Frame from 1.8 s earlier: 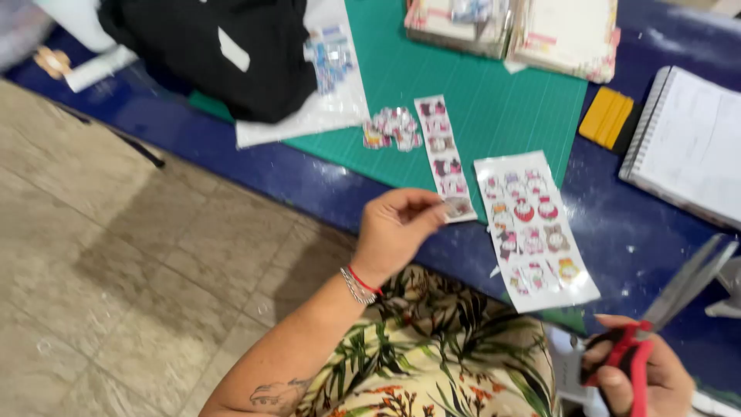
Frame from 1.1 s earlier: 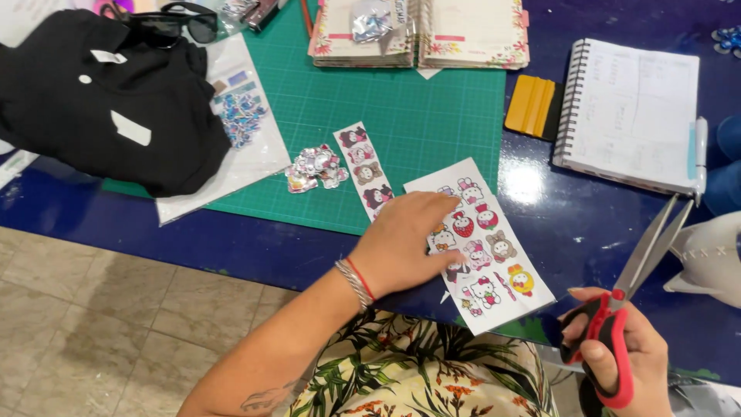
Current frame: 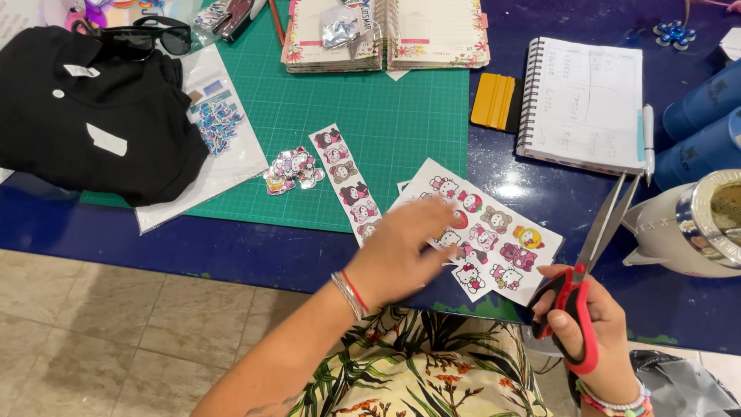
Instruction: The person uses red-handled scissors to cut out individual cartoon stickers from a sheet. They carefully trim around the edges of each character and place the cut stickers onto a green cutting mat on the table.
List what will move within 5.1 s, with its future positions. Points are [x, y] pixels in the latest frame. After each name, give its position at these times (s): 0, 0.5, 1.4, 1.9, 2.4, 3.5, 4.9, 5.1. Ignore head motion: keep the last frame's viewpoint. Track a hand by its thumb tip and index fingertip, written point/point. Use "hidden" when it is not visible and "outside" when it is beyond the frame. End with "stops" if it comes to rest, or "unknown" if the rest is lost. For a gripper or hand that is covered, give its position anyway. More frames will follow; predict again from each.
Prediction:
red-handled scissors: [578, 273] [576, 320] [485, 413] [501, 410] [499, 410] outside [492, 411] [495, 409]
single Hello Kitty sticker: [470, 278] [483, 282] [473, 370] [485, 377] [480, 374] [470, 384] [475, 378] [478, 376]
left hand: [459, 253]/[461, 219] [477, 276]/[470, 275] [468, 372]/[459, 357] [476, 381]/[467, 368] [472, 378]/[465, 363] [464, 381]/[462, 371] [471, 379]/[464, 365] [474, 379]/[464, 362]
right hand: [552, 312]/[544, 273] [530, 359]/[540, 306] outside/[458, 403] outside/[480, 387] outside/[475, 405] outside/[464, 413] outside/[471, 403] outside/[475, 403]

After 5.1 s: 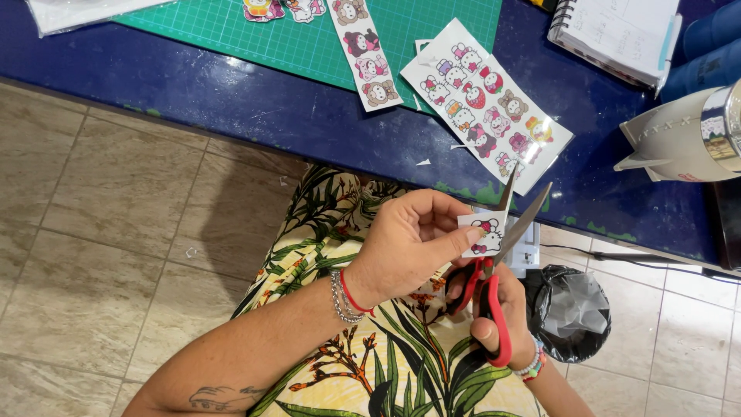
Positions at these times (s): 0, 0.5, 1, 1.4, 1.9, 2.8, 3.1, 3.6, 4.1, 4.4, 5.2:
right hand: [482, 329]/[461, 265] [481, 317]/[470, 277] [488, 331]/[450, 262] [479, 326]/[454, 270] [476, 327]/[455, 270] [477, 324]/[453, 274] [485, 327]/[457, 277] [484, 331]/[451, 268] [483, 332]/[451, 270] [485, 331]/[455, 285] [484, 327]/[466, 287]

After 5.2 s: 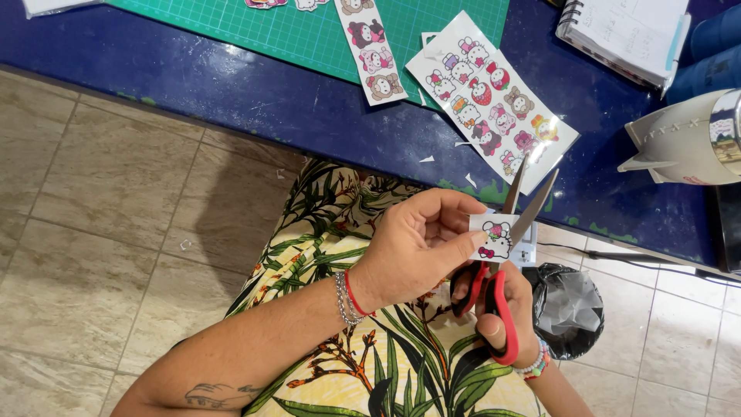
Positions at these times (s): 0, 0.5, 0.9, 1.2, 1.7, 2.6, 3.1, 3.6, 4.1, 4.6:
single Hello Kitty sticker: [493, 237] [489, 231] [480, 225] [481, 224] [479, 228] [477, 221] [477, 230] [482, 230] [489, 235] [489, 233]
left hand: [483, 239]/[483, 214] [475, 228]/[478, 198] [470, 216]/[462, 190] [486, 239]/[470, 198] [478, 240]/[466, 202] [466, 218]/[451, 181] [471, 227]/[454, 189] [474, 230]/[458, 196] [480, 237]/[464, 207] [478, 230]/[460, 205]
right hand: [488, 325]/[468, 284] [490, 323]/[464, 265] [481, 322]/[459, 272] [480, 322]/[462, 292] [492, 326]/[464, 286] [481, 332]/[452, 275] [487, 332]/[452, 267] [487, 328]/[458, 266] [492, 324]/[464, 265] [492, 322]/[464, 257]

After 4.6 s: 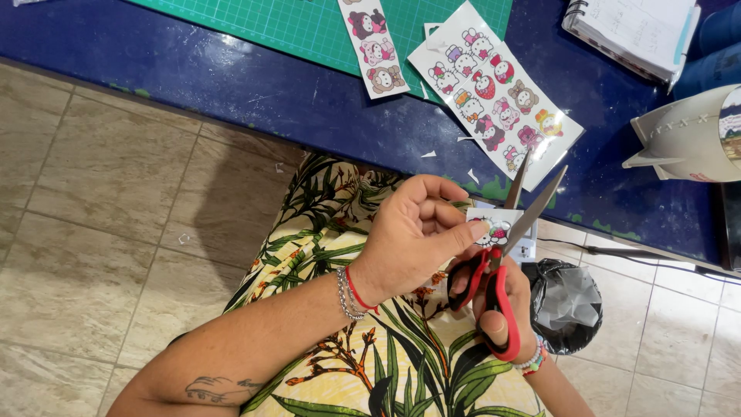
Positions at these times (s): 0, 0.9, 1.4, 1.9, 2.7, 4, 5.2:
red-handled scissors: [496, 254] [489, 255] [486, 256] [480, 260] [475, 259] [481, 258] [495, 253]
single Hello Kitty sticker: [492, 229] [483, 217] [482, 211] [481, 208] [479, 216] [481, 227] [503, 231]
left hand: [481, 227]/[463, 201] [483, 229]/[465, 193] [478, 222]/[458, 185] [473, 211]/[452, 176] [469, 217]/[452, 168] [480, 221]/[462, 183] [493, 235]/[481, 233]
right hand: [495, 320]/[466, 254] [488, 323]/[458, 270] [484, 322]/[458, 277] [481, 325]/[452, 294] [481, 327]/[447, 267] [486, 325]/[451, 263] [489, 314]/[473, 267]

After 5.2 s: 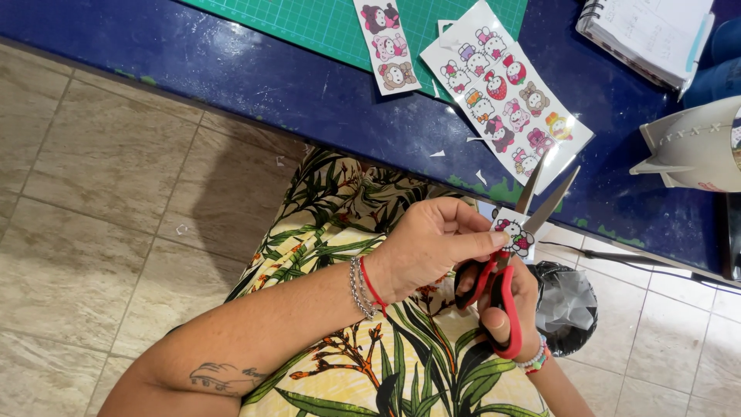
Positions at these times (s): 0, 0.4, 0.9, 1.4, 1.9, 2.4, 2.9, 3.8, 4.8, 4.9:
red-handled scissors: [502, 256] [500, 255] [490, 255] [489, 255] [494, 260] [503, 266] [503, 269] [505, 274] [503, 268] [503, 268]
single Hello Kitty sticker: [512, 234] [503, 225] [489, 223] [487, 220] [498, 223] [502, 237] [502, 241] [503, 250] [499, 243] [500, 243]
left hand: [502, 238]/[489, 235] [494, 219]/[484, 217] [486, 210]/[483, 206] [485, 210]/[483, 203] [492, 228]/[490, 206] [495, 242]/[500, 221] [495, 247]/[501, 227] [498, 254]/[507, 238] [490, 242]/[505, 225] [492, 243]/[505, 224]
right hand: [496, 318]/[478, 269] [493, 317]/[469, 274] [484, 318]/[461, 274] [480, 316]/[463, 295] [486, 326]/[462, 268] [504, 340]/[468, 282] [506, 344]/[468, 284] [507, 352]/[474, 287] [500, 340]/[470, 270] [500, 339]/[471, 269]

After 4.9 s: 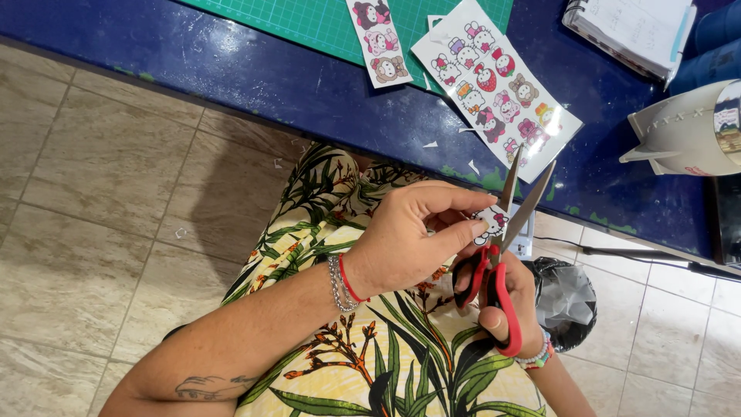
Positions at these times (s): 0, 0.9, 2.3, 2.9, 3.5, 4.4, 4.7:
left hand: [483, 224]/[495, 205] [489, 234]/[498, 214] [477, 217]/[482, 209] [481, 220]/[483, 211] [476, 210]/[473, 199] [481, 221]/[477, 214] [480, 227]/[478, 217]

